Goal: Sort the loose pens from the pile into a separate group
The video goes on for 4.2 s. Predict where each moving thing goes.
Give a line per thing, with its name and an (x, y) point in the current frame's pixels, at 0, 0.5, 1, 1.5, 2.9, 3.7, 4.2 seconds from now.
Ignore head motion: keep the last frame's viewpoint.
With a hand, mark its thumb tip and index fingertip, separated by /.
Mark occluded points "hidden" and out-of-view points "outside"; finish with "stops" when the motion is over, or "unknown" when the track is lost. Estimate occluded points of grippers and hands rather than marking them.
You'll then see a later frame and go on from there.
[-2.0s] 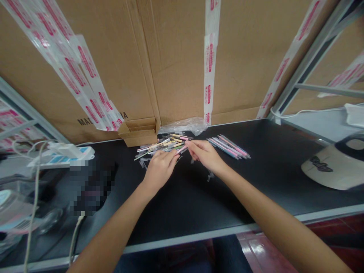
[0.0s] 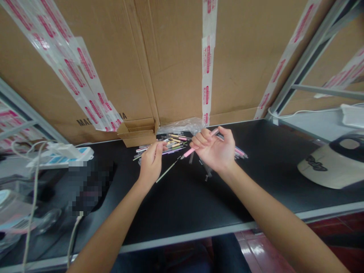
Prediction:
pink pen: (200, 143) (197, 145) (221, 125) (223, 137) hidden hidden hidden
clear pen barrel with green grip: (191, 158) (191, 158) (191, 158) (191, 158) hidden (177, 151) hidden
left hand: (162, 144)/(168, 145) (162, 143)/(169, 146) (164, 145)/(170, 147) (166, 146)/(171, 152) (170, 157)/(172, 160) (174, 156)/(179, 152) (158, 146)/(162, 143)
right hand: (219, 123)/(217, 141) (213, 123)/(209, 141) (217, 128)/(213, 123) (224, 140)/(221, 138) (191, 156)/(186, 161) (183, 142)/(183, 136) (184, 157)/(175, 152)

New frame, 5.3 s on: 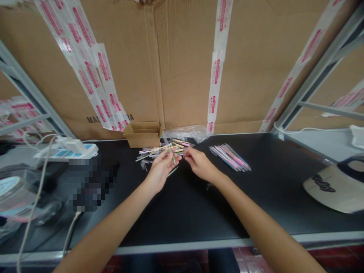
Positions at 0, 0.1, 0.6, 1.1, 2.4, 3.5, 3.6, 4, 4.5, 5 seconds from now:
clear pen barrel with green grip: (169, 150) (173, 149) (191, 159) (190, 159) (169, 144) (190, 159) (190, 159) (190, 157) (170, 149) (165, 148)
pale green pen refill: (172, 171) (172, 171) hidden hidden (173, 173) (205, 139) (201, 142) (194, 148) hidden hidden
left hand: (174, 154)/(176, 151) (180, 159)/(180, 156) (191, 174)/(192, 172) (189, 173)/(190, 170) (173, 153)/(172, 150) (186, 172)/(188, 170) (186, 172)/(188, 170) (185, 170)/(188, 168) (178, 160)/(177, 157) (171, 157)/(172, 154)
right hand: (188, 157)/(183, 158) (190, 151)/(185, 151) (195, 147)/(195, 144) (192, 150)/(190, 148) (186, 170)/(178, 171) (201, 142)/(215, 119) (200, 143)/(212, 120) (199, 145)/(199, 128) (195, 150)/(191, 148) (187, 145)/(186, 146)

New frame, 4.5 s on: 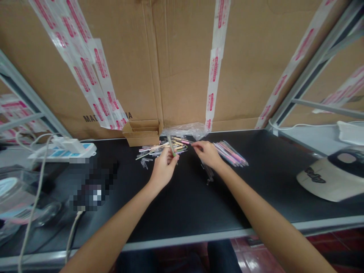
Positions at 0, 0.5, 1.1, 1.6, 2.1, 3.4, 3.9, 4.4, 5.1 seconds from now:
clear pen barrel with green grip: (171, 146) (166, 146) (172, 149) (176, 154) (180, 154) (174, 151) hidden hidden (172, 150)
left hand: (179, 157)/(178, 154) (172, 155)/(173, 151) (176, 160)/(177, 158) (184, 158)/(182, 161) (185, 161)/(183, 162) (180, 156)/(180, 154) unknown
right hand: (196, 147)/(191, 146) (187, 142)/(186, 144) (194, 147)/(192, 145) (187, 163)/(185, 156) (183, 161)/(184, 156) (194, 185)/(190, 180) (189, 169)/(184, 170) (181, 154)/(183, 152) (177, 156)/(180, 155)

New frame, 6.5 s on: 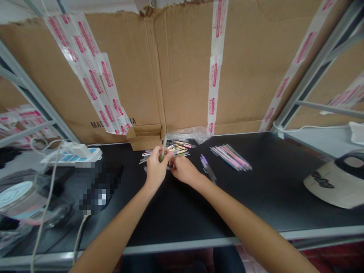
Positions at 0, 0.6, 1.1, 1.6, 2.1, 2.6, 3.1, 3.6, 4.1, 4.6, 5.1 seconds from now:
clear pen barrel with green grip: (164, 147) (166, 148) (167, 150) (171, 153) (173, 156) (174, 157) (178, 159) (177, 159) (176, 153) (172, 152) (170, 152)
small clear pen tip: hidden hidden (180, 168) (180, 168) (180, 168) (180, 168) (180, 168) (180, 168) (183, 162) (185, 156) (188, 151)
left hand: (172, 153)/(168, 152) (178, 154)/(173, 154) (178, 155)/(174, 155) (177, 158)/(175, 158) (177, 161)/(177, 160) (176, 162)/(177, 160) (178, 165)/(178, 165) (179, 163)/(179, 162) (179, 156)/(180, 159) (182, 156)/(178, 158) (180, 157)/(176, 157)
right hand: (175, 168)/(169, 168) (186, 165)/(180, 165) (180, 161)/(180, 161) (180, 161)/(180, 159) (180, 163)/(177, 160) (178, 164)/(176, 160) (179, 167)/(178, 170) (181, 162)/(179, 163) (187, 149)/(189, 147) (185, 151)/(187, 149) (189, 149)/(188, 147)

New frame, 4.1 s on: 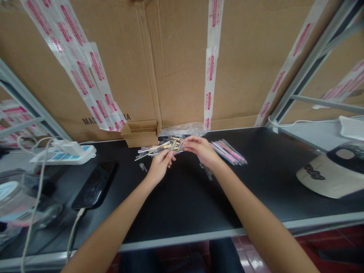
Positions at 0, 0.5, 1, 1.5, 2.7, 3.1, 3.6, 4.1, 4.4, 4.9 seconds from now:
clear pen barrel with green grip: (172, 149) (168, 148) (166, 148) (165, 148) (177, 162) (175, 165) (175, 168) (177, 163) (180, 159) (175, 154)
small clear pen tip: (178, 157) (181, 151) (183, 146) (184, 158) (183, 149) (184, 152) (184, 154) (184, 153) (185, 153) hidden
left hand: (175, 151)/(177, 155) (178, 152)/(175, 154) (176, 153)/(173, 153) (172, 151)/(171, 152) (182, 157)/(185, 161) (182, 159)/(182, 158) (184, 158)/(183, 165) (184, 160)/(186, 160) (180, 161)/(183, 156) (176, 155)/(176, 166)
right hand: (183, 144)/(185, 142) (181, 147)/(183, 144) (185, 145)/(184, 142) (186, 156)/(183, 156) (184, 147)/(186, 146) (183, 149)/(182, 152) (185, 154)/(186, 150) (185, 153)/(183, 150) (182, 151)/(187, 156) (181, 151)/(179, 149)

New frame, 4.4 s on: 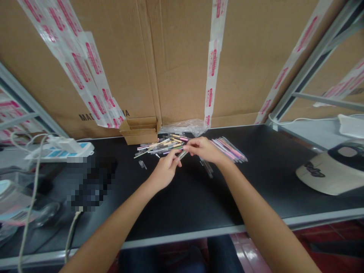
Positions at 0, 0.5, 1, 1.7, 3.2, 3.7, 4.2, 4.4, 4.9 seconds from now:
clear pen barrel with green grip: (180, 156) (176, 152) (179, 154) (177, 150) (178, 152) (175, 149) (176, 151) (175, 151) (175, 145)
left hand: (180, 158)/(184, 154) (177, 152)/(177, 164) (180, 158)/(185, 156) (176, 157)/(179, 144) (176, 155)/(177, 163) (168, 153)/(177, 149) (173, 153)/(176, 160) (172, 154)/(177, 158) (175, 151)/(179, 152)
right hand: (182, 148)/(188, 154) (182, 149)/(180, 147) (180, 146)/(188, 157) (181, 142)/(184, 153) (182, 148)/(186, 154) (179, 147)/(187, 155) (179, 145)/(185, 154) (178, 145)/(185, 154) (177, 142)/(180, 149)

